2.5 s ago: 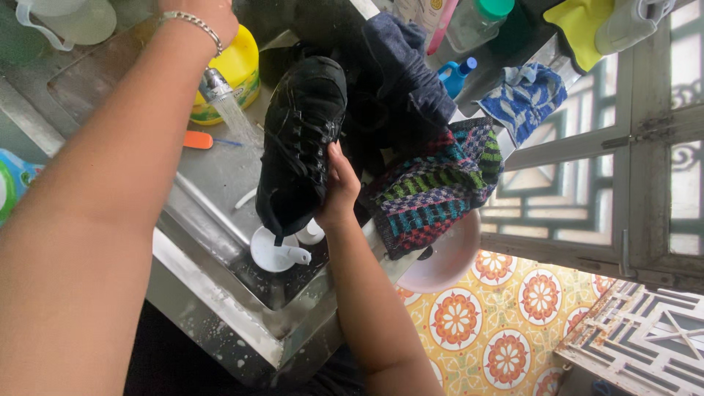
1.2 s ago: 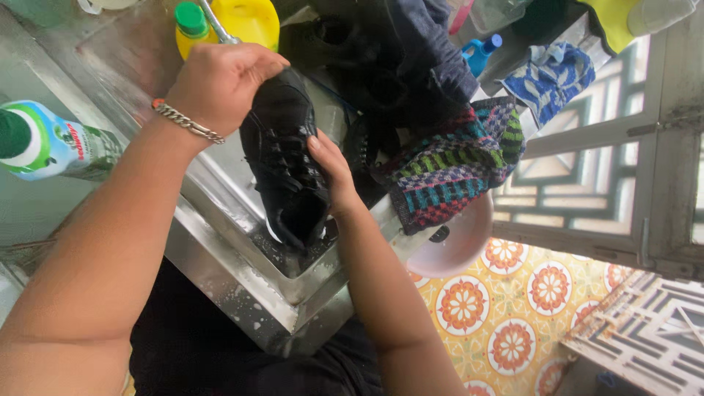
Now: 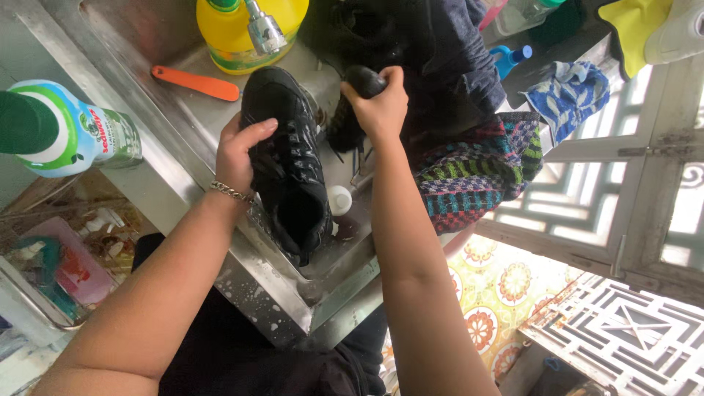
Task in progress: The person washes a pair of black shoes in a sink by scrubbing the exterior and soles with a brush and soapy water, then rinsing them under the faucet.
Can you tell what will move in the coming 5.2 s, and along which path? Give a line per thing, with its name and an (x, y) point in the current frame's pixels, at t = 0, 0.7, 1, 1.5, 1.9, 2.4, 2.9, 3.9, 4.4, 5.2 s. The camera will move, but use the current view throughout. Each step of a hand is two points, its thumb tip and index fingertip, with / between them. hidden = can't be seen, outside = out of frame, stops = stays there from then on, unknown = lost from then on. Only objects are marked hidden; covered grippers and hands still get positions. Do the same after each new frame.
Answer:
black lace-up shoe: (286, 163) (267, 156) (277, 162) (293, 181) (318, 200) (329, 237) (331, 222) (210, 240) (217, 242) (223, 304)
black lace-up shoe: (352, 110) (359, 148) (355, 129) (382, 182) stops
white scrub brush: (349, 159) (349, 159) (349, 159) (349, 159) (349, 159) (349, 159) (349, 159) (308, 141) hidden hidden
left hand: (269, 125)/(278, 110) (238, 110)/(259, 107) (257, 123)/(274, 108) (286, 138)/(290, 133) (267, 264)/(269, 250) outside outside (160, 268)/(162, 267) (216, 276)/(197, 208) (241, 310)/(219, 243)
right hand: (346, 88)/(379, 81) (388, 92)/(384, 99) (394, 86)/(400, 100) (329, 195)/(328, 174) (343, 233)/(319, 211) (377, 259)/(313, 238) (351, 276)/(317, 234) (281, 147)/(298, 151) (323, 179)/(316, 151) (295, 220)/(290, 206)

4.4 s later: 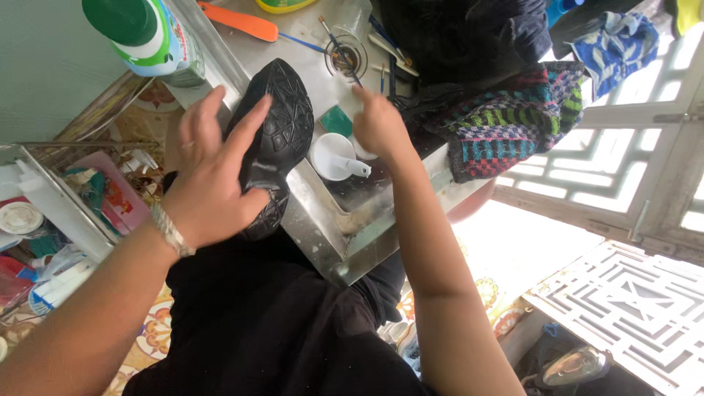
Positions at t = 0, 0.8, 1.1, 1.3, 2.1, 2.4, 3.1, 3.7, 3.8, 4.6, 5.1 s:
black lace-up shoe: (271, 143) (293, 176) (322, 225) (326, 224) (381, 231) (389, 222) (395, 198) (392, 198) (387, 211) (379, 224) (372, 212)
white scrub brush: hidden hidden hidden hidden (431, 174) (421, 188) (380, 208) (369, 201) (416, 173) (367, 177) (339, 189)
left hand: (265, 179)/(257, 103) (306, 188)/(302, 106) (338, 240)/(332, 175) (349, 235)/(337, 180) (394, 242)/(426, 203) (404, 230)/(433, 178) (403, 226)/(424, 175) (397, 229)/(419, 177) (397, 228)/(415, 175) (369, 199)/(383, 172) (353, 185)/(370, 170)
right hand: (361, 117)/(357, 88) (327, 159)/(322, 146) (293, 131)/(266, 120) (296, 113)/(281, 113) (431, 233)/(455, 197) (424, 242)/(449, 225) (415, 252)/(431, 229) (400, 251)/(417, 226) (415, 234)/(434, 211) (375, 229)/(391, 204) (373, 228)/(388, 204)

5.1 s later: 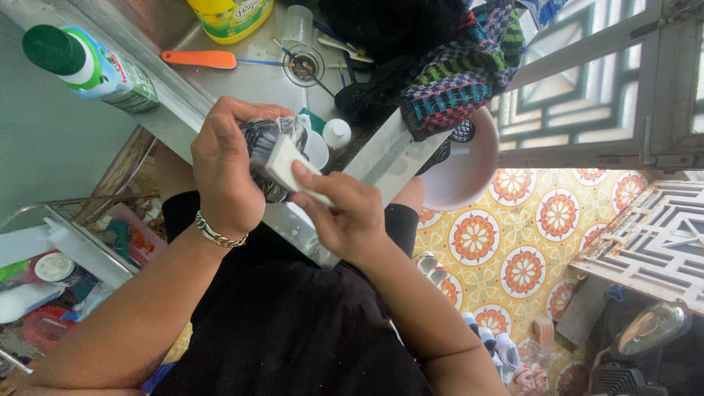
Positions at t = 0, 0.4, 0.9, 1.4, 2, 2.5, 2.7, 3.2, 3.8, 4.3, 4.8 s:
black lace-up shoe: (267, 154) (275, 161) (267, 164) (265, 138) (267, 152) (261, 151) (259, 145) (257, 144) (243, 144) (232, 158) (225, 187)
white scrub brush: (288, 167) (321, 132) (300, 145) (276, 169) (308, 141) (294, 158) (269, 185) (278, 177) (270, 179) (261, 183) (247, 188)
left hand: (219, 122)/(267, 122) (219, 127)/(271, 121) (205, 136)/(270, 123) (171, 118)/(272, 115) (222, 107)/(269, 109) (208, 107)/(260, 107) (198, 104)/(253, 106) (244, 111)/(249, 111) (232, 119)/(225, 103) (232, 151)/(204, 132) (225, 188)/(193, 164)
right hand: (308, 185)/(312, 158) (314, 169)/(320, 140) (305, 181)/(308, 154) (304, 189)/(303, 160) (307, 184)/(309, 156) (301, 190)/(303, 166) (297, 192)/(301, 170) (298, 185)/(302, 163) (288, 196)/(290, 171) (286, 189)/(288, 165) (280, 194)/(279, 171)

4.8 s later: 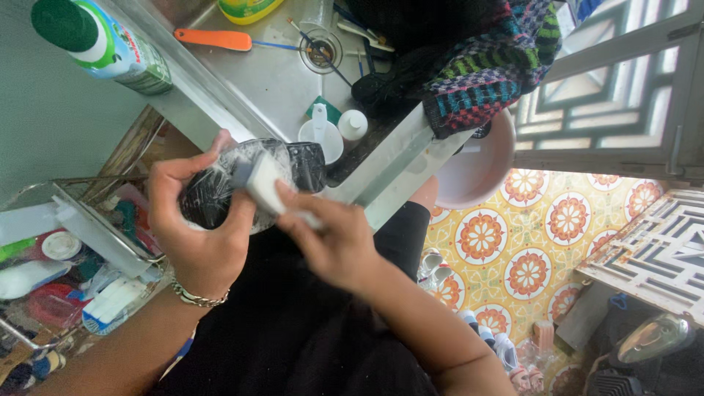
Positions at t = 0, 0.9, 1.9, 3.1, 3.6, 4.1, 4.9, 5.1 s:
black lace-up shoe: (244, 184) (248, 200) (265, 207) (276, 207) (273, 207) (274, 210) (275, 205) (276, 203)
white scrub brush: (265, 185) (287, 185) (348, 126) (347, 152) (328, 165) (317, 173) (343, 160) (353, 155)
left hand: (244, 184)/(213, 158) (240, 227)/(215, 187) (235, 236)/(221, 194) (256, 230)/(244, 189) stops
right hand: (298, 192)/(299, 168) (303, 212)/(303, 187) (348, 151)/(351, 133) (349, 182)/(351, 161) (350, 189)/(352, 166) (345, 188)/(345, 169) (351, 189)/(351, 170) (355, 187)/(356, 169)

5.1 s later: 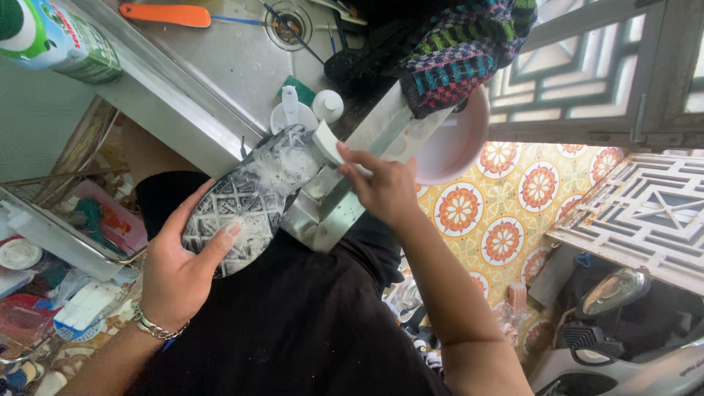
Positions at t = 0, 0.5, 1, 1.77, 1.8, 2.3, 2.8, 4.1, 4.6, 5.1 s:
white scrub brush: (328, 144) (312, 174) (312, 177) (319, 174) (319, 175) (313, 185) (327, 169) (330, 134) (314, 138) (302, 151)
right hand: (332, 177)/(332, 159) (334, 195)/(333, 174) (340, 192)/(338, 172) (342, 196)/(342, 175) (344, 194)/(344, 173) (340, 199)/(339, 178) (342, 197)/(343, 177) (334, 169)/(333, 150) stops

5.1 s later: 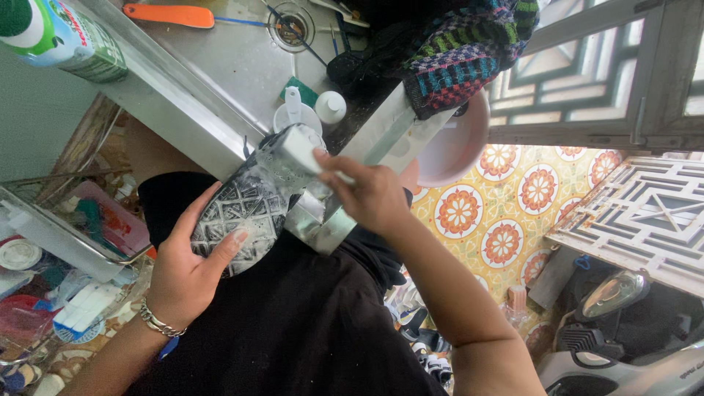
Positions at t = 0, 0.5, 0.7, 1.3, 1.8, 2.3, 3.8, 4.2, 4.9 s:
black lace-up shoe: (256, 200) (258, 200) (262, 200) (260, 202) (271, 200) (273, 203) (277, 209) (277, 206) (277, 177)
white scrub brush: (304, 152) (301, 150) (327, 130) (307, 139) (296, 166) (291, 182) (301, 193) (291, 192) (397, 122)
left hand: (240, 235)/(225, 188) (241, 236)/(225, 190) (242, 236)/(224, 190) (248, 235)/(223, 186) (261, 232)/(230, 181) (267, 238)/(232, 182) (269, 241)/(233, 186) (273, 239)/(237, 185) (251, 226)/(234, 178)
right hand: (330, 169)/(329, 150) (328, 174)/(326, 155) (333, 165)/(331, 146) (323, 175)/(319, 151) (310, 201)/(304, 178) (309, 210)/(302, 186) (314, 214)/(300, 188) (315, 211)/(305, 188) (387, 153)/(396, 130)

